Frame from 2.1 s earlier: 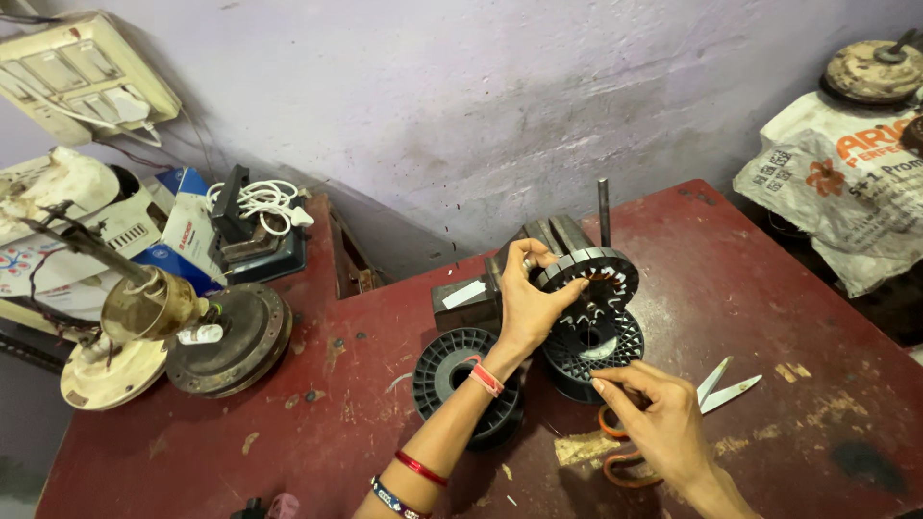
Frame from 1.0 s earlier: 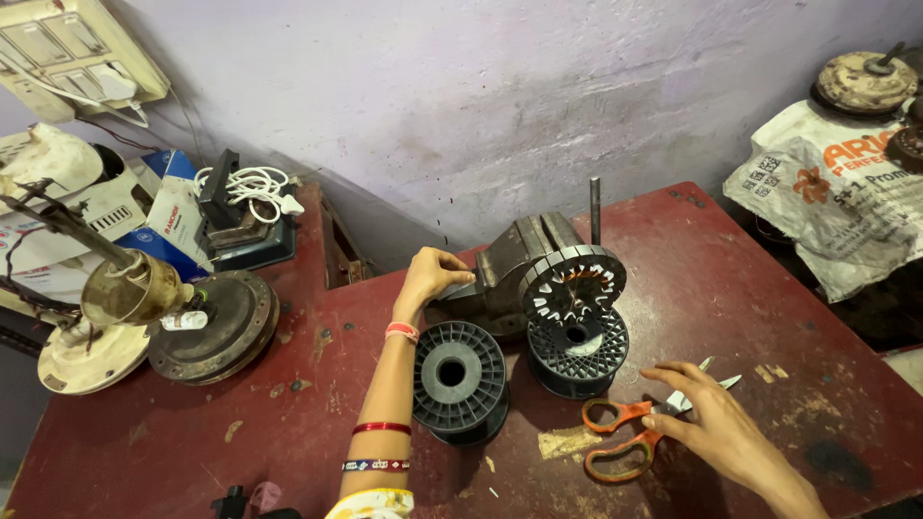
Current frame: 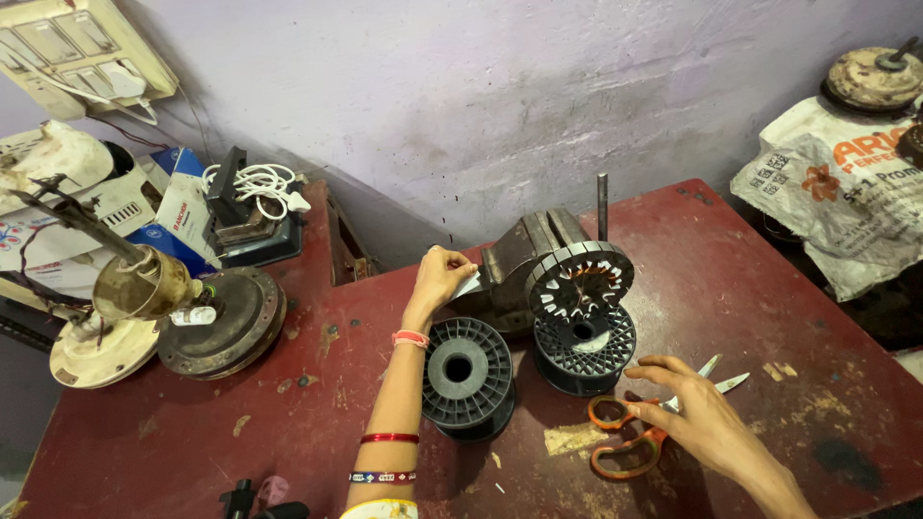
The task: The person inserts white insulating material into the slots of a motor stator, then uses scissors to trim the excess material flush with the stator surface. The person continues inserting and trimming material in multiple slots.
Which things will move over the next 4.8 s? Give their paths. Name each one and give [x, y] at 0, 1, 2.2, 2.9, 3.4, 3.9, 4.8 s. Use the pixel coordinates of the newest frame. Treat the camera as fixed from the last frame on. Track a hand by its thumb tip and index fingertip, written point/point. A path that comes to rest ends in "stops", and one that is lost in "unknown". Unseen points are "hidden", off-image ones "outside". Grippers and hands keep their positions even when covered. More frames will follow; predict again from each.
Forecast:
orange-handled scissors: [666, 408] [664, 407] [657, 393] [675, 377] stops
white insulating paper strip: [469, 281] [509, 245] [566, 233] [570, 241] [570, 242] [572, 248] [574, 249]
left hand: [474, 267]/[466, 266] [505, 249]/[508, 233] [560, 235]/[560, 227] [564, 241]/[561, 236] [567, 238]/[558, 247] [567, 250]/[560, 252] [567, 253]/[570, 242]
right hand: [626, 406]/[627, 368] [648, 434]/[641, 393] [641, 414]/[639, 385] [658, 405]/[686, 360] [654, 399]/[686, 358] [665, 416]/[705, 404] [675, 432]/[716, 420]

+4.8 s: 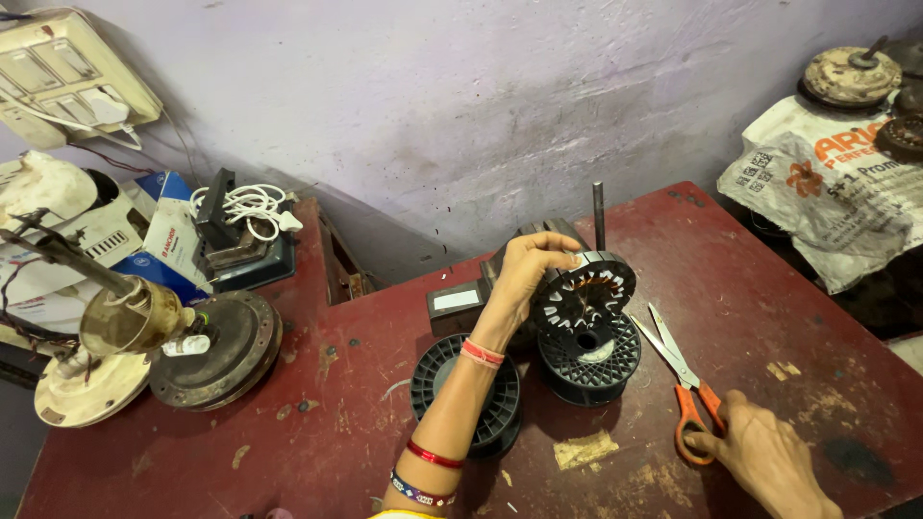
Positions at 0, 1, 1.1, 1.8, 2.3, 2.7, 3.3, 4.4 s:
orange-handled scissors: [689, 382] [727, 368] [752, 338] [698, 316] [678, 325] [676, 329] [669, 334] [650, 333]
left hand: [571, 263]/[574, 252] [571, 261]/[573, 255] [567, 261]/[568, 255] [587, 252]/[577, 254] [584, 256]/[572, 255] [583, 256]/[577, 248] [584, 255]/[583, 254] [580, 242]/[582, 240]
right hand: [690, 439]/[730, 424] [728, 412]/[711, 415] [740, 404]/[719, 396] [677, 375]/[675, 362] [663, 384]/[663, 372] [661, 386]/[663, 378] [657, 387]/[658, 379] [646, 388]/[637, 387]

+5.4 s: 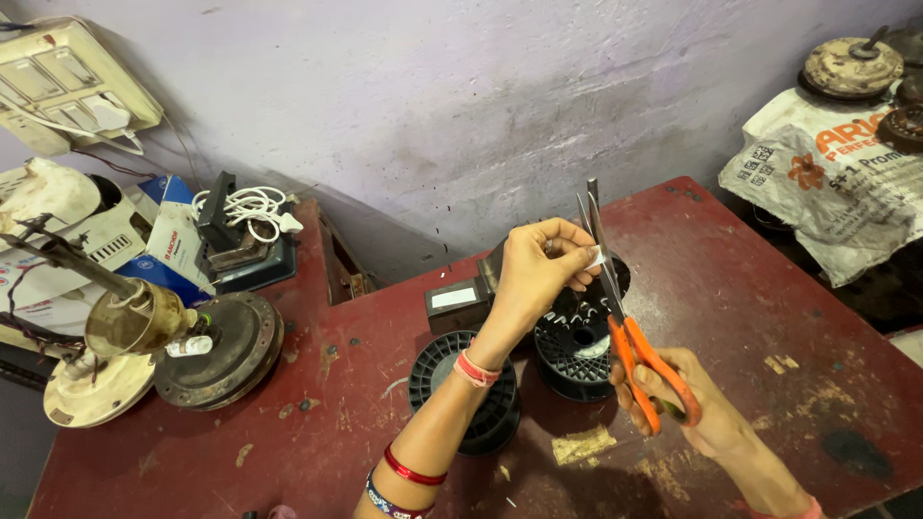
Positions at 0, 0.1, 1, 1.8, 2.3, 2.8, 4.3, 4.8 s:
right hand: [638, 369]/[617, 383] [639, 368]/[618, 382] [635, 375]/[618, 391] [628, 381]/[626, 406] [622, 384]/[625, 408] [624, 372]/[624, 394] [630, 375]/[617, 378] [616, 384]/[606, 378]

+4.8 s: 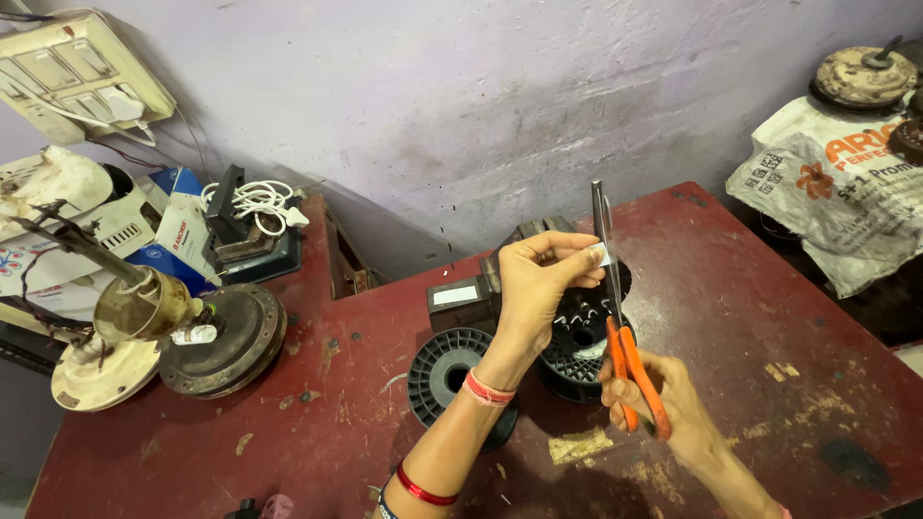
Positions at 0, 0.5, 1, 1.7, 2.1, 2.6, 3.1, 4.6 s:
orange-handled scissors: [617, 320] [613, 323] [618, 321] [617, 320] [612, 318] [613, 319] [613, 321] [683, 350]
white insulating paper strip: [600, 255] [601, 259] [609, 261] [611, 264] [604, 262] [605, 263] [604, 263] [579, 262]
left hand: [594, 250]/[595, 241] [596, 252]/[598, 244] [602, 254]/[604, 244] [603, 256]/[606, 249] [597, 254]/[601, 248] [596, 255]/[602, 248] [595, 256]/[601, 248] [570, 264]/[571, 258]
right hand: [613, 384]/[604, 379] [621, 388]/[602, 386] [621, 390]/[608, 386] [621, 389]/[607, 386] [614, 386]/[606, 389] [609, 382]/[604, 389] [604, 380]/[605, 391] [694, 335]/[697, 327]

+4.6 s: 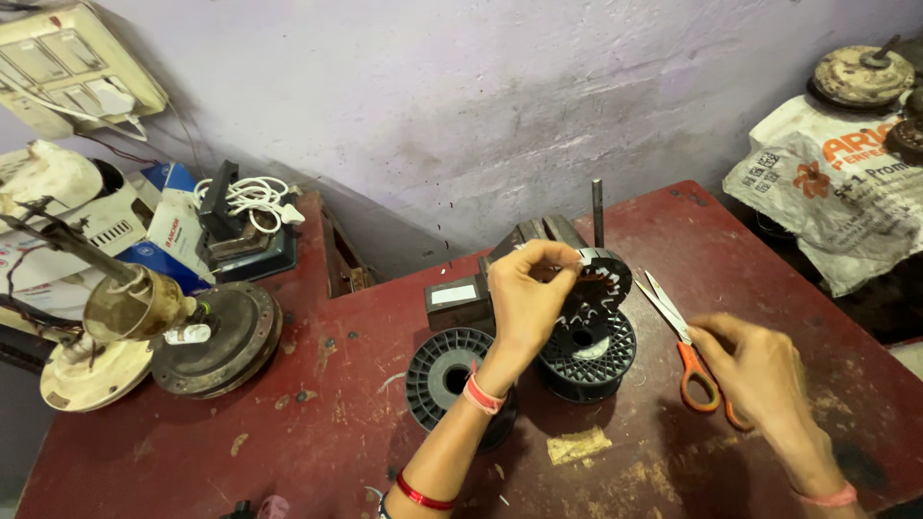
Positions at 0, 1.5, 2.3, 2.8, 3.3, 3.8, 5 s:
white insulating paper strip: [581, 261] [592, 265] [596, 281] [646, 268] [610, 275] [599, 270] [592, 266]
left hand: [572, 264]/[573, 257] [583, 274]/[583, 273] [577, 272]/[591, 259] [566, 256]/[567, 247] [575, 263]/[575, 233] [566, 259]/[581, 243] [579, 266]/[581, 256]
right hand: [696, 334]/[699, 326] [599, 270]/[597, 259] [604, 282]/[608, 278] [654, 267]/[654, 257] [619, 274]/[618, 262] [612, 270]/[613, 256] [606, 271]/[598, 256]

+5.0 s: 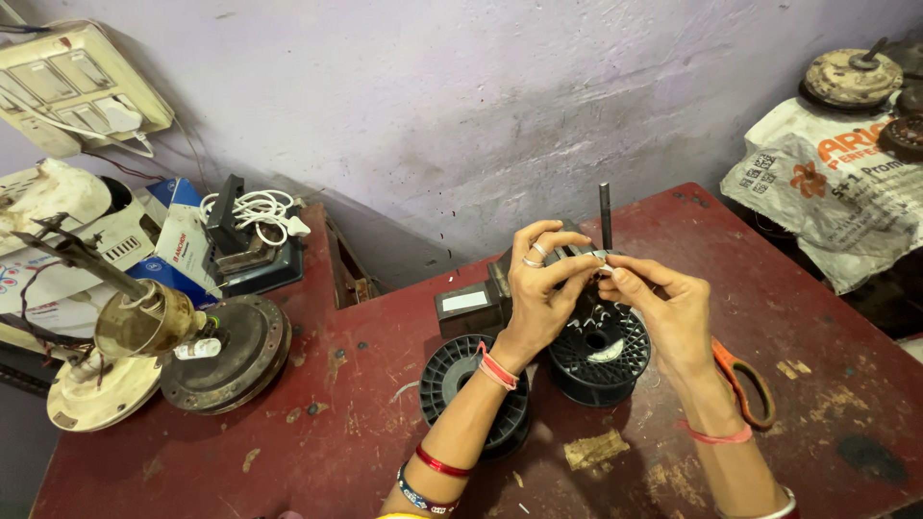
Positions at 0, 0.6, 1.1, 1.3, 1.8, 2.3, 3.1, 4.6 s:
left hand: [593, 268]/[596, 259] [593, 269]/[598, 257] [599, 274]/[599, 263] [598, 271]/[599, 261] [598, 268]/[598, 258] [598, 270]/[598, 260] [578, 258]/[581, 228] [580, 263]/[582, 237]

